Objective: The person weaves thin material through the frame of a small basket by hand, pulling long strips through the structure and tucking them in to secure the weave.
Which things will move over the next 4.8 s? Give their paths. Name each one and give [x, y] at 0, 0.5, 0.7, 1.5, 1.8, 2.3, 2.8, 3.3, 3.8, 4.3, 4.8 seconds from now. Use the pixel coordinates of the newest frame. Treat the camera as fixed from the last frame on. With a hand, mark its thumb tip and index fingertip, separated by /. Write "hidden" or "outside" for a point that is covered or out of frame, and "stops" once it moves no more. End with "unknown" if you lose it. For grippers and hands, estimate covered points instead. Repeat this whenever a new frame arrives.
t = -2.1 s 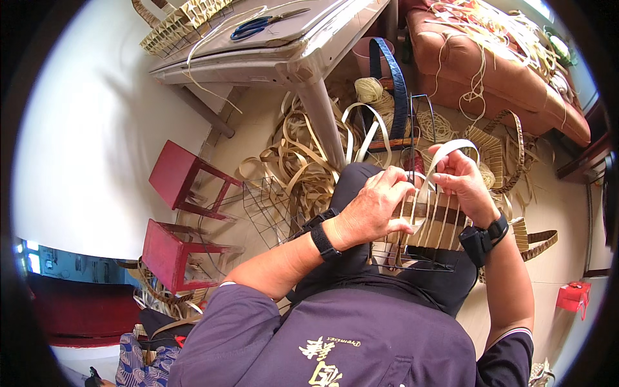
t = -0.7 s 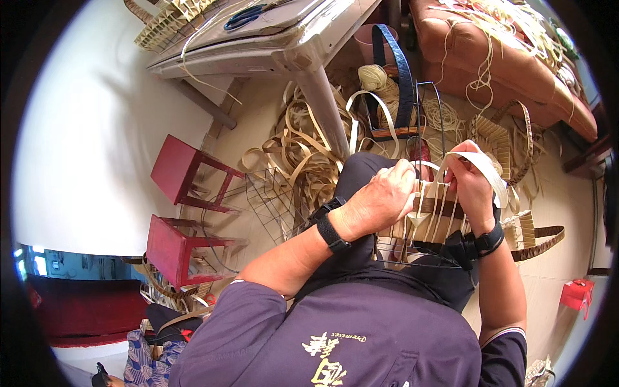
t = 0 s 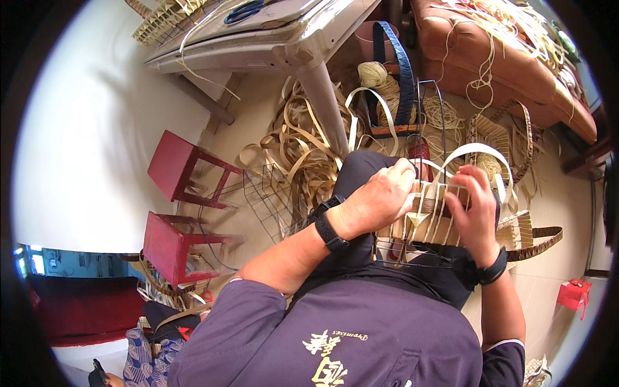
long cream weaving strip: [471, 148] [466, 149] [467, 148] [472, 150] [516, 168] [543, 107] [528, 92] [532, 129] [510, 134] [536, 117] [513, 108]
left hand: [421, 204]/[417, 193] [420, 197]/[418, 189] [420, 200]/[419, 192] [422, 223]/[413, 215] [420, 221]/[411, 210] [527, 138]/[540, 79] [508, 100]/[505, 101] [523, 98]/[533, 97] [513, 154]/[512, 151] [536, 137]/[545, 131] [494, 122]/[495, 117]
right hand: [457, 198]/[464, 183] [427, 222]/[430, 216] [433, 219]/[434, 214] [514, 149]/[512, 149] [589, 172]/[584, 164] [565, 144]/[562, 132] [583, 144]/[578, 110] [556, 122]/[557, 107] [528, 159]/[522, 147] [545, 132]/[544, 101] [561, 128]/[554, 111]

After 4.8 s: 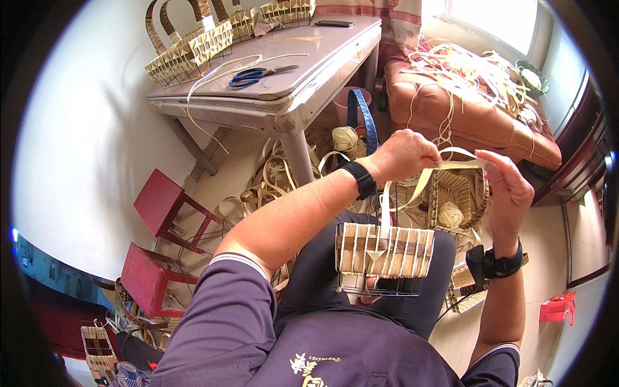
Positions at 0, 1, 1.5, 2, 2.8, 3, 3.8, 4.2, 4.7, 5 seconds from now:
long cream weaving strip: [457, 161] [444, 149] [438, 163] [436, 166] [408, 185] [398, 199] [361, 217] [360, 219] [393, 179] [392, 181]
left hand: [444, 175]/[444, 170] [441, 166]/[442, 139] [436, 172]/[436, 158] [420, 180]/[436, 149] [388, 274]/[396, 268] [388, 276]/[396, 268] [389, 274]/[395, 269] [389, 273]/[397, 267] [385, 278]/[393, 270] [388, 278]/[386, 276]
right hand: [495, 167]/[489, 155] [496, 189]/[496, 183] [470, 200]/[470, 198] [420, 219]/[418, 222] [412, 228]/[412, 226] [410, 233]/[405, 226] [401, 242]/[402, 236] [399, 246]/[402, 244] [405, 235]/[409, 231] [402, 236]/[405, 233]

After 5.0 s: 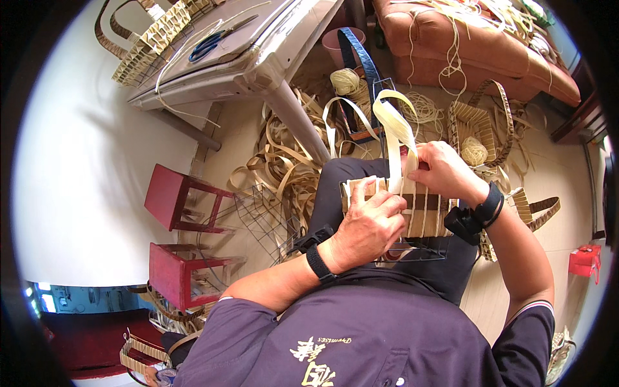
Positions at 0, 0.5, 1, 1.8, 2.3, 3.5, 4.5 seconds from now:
long cream weaving strip: [397, 121] [391, 126] [400, 108] [413, 195] [411, 235] [408, 226] [404, 228]
left hand: [409, 236]/[406, 234] [407, 233]/[409, 223] [410, 236]/[408, 231] [419, 209]/[407, 191] [416, 185]/[411, 175] [405, 205]/[429, 171] [434, 161]/[429, 158]
right hand: [418, 186]/[422, 181] [414, 186]/[418, 183] [416, 169]/[417, 175] [421, 283]/[401, 275] [419, 293]/[412, 295] [398, 284]/[403, 279] [396, 283]/[400, 278]

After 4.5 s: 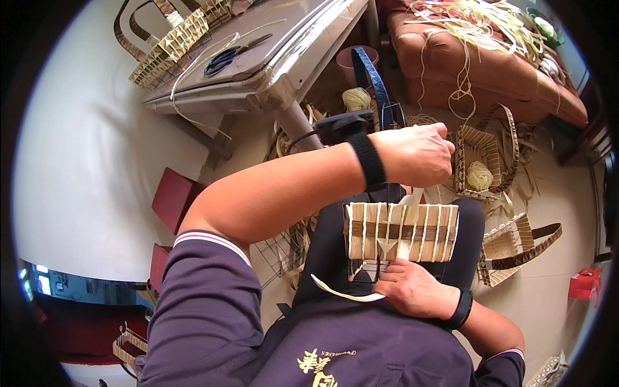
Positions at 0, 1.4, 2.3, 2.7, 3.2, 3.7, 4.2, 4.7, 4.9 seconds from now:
long cream weaving strip: [402, 252] [410, 263] [406, 268] [402, 264] [407, 269] [470, 292] [421, 301] [412, 301] [400, 301]
left hand: [436, 188]/[432, 185] [405, 250]/[420, 227] [416, 229]/[416, 225] [417, 230]/[415, 226] [417, 234]/[426, 232] [430, 308]/[431, 295] [422, 296]/[412, 287] [429, 232]/[427, 222] [426, 225]/[426, 216]
right hand: [392, 304]/[396, 300] [386, 330]/[400, 326] [386, 344]/[395, 336] [383, 329]/[387, 322] [396, 340]/[393, 333] [530, 302]/[538, 302] [441, 275]/[440, 268] [435, 268]/[428, 253] [424, 258]/[423, 251]

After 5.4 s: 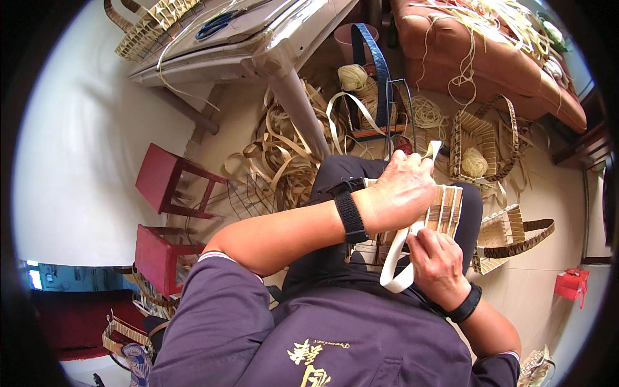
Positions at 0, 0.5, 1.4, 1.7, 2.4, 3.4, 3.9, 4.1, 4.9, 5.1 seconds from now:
long cream weaving strip: [397, 283] [399, 281] [424, 188] [440, 152] [472, 143] [451, 165] [450, 158] [435, 165] [427, 146] [421, 143]
left hand: [426, 207]/[423, 201] [436, 202]/[436, 195] [444, 162]/[451, 161] [470, 100]/[481, 92] [436, 159]/[430, 118] [410, 244]/[416, 223] [409, 252]/[414, 236] [409, 251]/[412, 238] [410, 253]/[412, 243] [409, 252]/[411, 243]
right hand: [421, 258]/[418, 243] [430, 272]/[417, 256] [426, 252]/[417, 242] [417, 261]/[416, 242] [474, 189]/[475, 193] [430, 170]/[429, 172] [430, 157]/[432, 165] [434, 163]/[429, 166] [428, 134]/[427, 129] [422, 146]/[426, 144]

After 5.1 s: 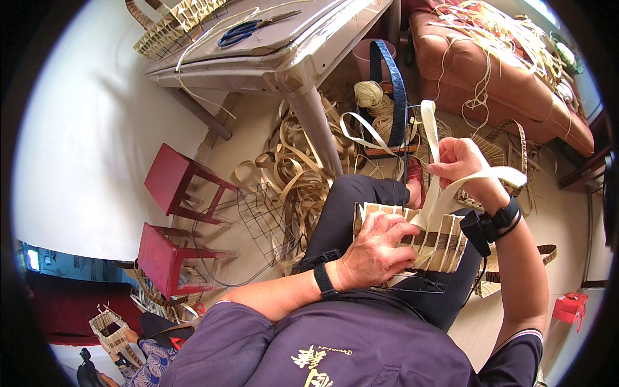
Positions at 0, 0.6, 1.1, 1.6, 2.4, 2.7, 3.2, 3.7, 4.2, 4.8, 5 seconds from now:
long cream weaving strip: [435, 169] [430, 174] [442, 190] [432, 211] [440, 203] [439, 196] [442, 193] [439, 203] [436, 201] [416, 160] [428, 186]
left hand: [415, 274]/[418, 266] [417, 286]/[417, 267] [418, 263]/[418, 255] [418, 251]/[429, 228] [453, 196]/[450, 192] [457, 182]/[454, 174] [458, 183]/[457, 176] [433, 202]/[447, 203] [430, 199]/[439, 201] [382, 54]/[391, 50] [435, 163]/[449, 168]
right hand: [435, 171]/[440, 170] [432, 200]/[429, 194] [499, 192]/[497, 203] [415, 294]/[410, 289] [406, 310]/[411, 306] [411, 312]/[409, 307] [404, 310]/[400, 305] [400, 310]/[395, 304] stops

